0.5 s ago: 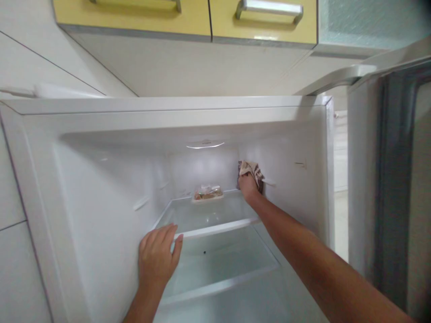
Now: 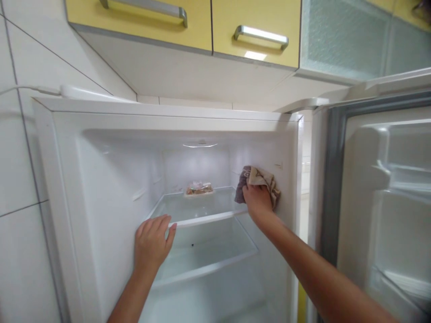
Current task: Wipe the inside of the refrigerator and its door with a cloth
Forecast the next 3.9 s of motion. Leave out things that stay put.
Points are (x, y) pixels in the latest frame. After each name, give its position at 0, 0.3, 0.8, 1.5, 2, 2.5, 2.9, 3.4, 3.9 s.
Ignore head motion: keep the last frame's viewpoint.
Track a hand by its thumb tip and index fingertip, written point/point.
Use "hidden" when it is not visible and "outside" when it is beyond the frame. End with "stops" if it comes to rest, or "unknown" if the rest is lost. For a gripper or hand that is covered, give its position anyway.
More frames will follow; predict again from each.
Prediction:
brown and beige patterned cloth: (257, 186) (277, 198) (239, 172) (252, 156) (245, 156) (231, 160) (233, 176) (233, 189) (245, 207)
right hand: (248, 192)/(246, 190) (270, 208)/(259, 193) (227, 177)/(227, 169) (242, 157)/(241, 160) (238, 156)/(237, 157) (227, 167)/(223, 160) (222, 183)/(224, 179) (224, 193)/(226, 191) (238, 209)/(233, 199)

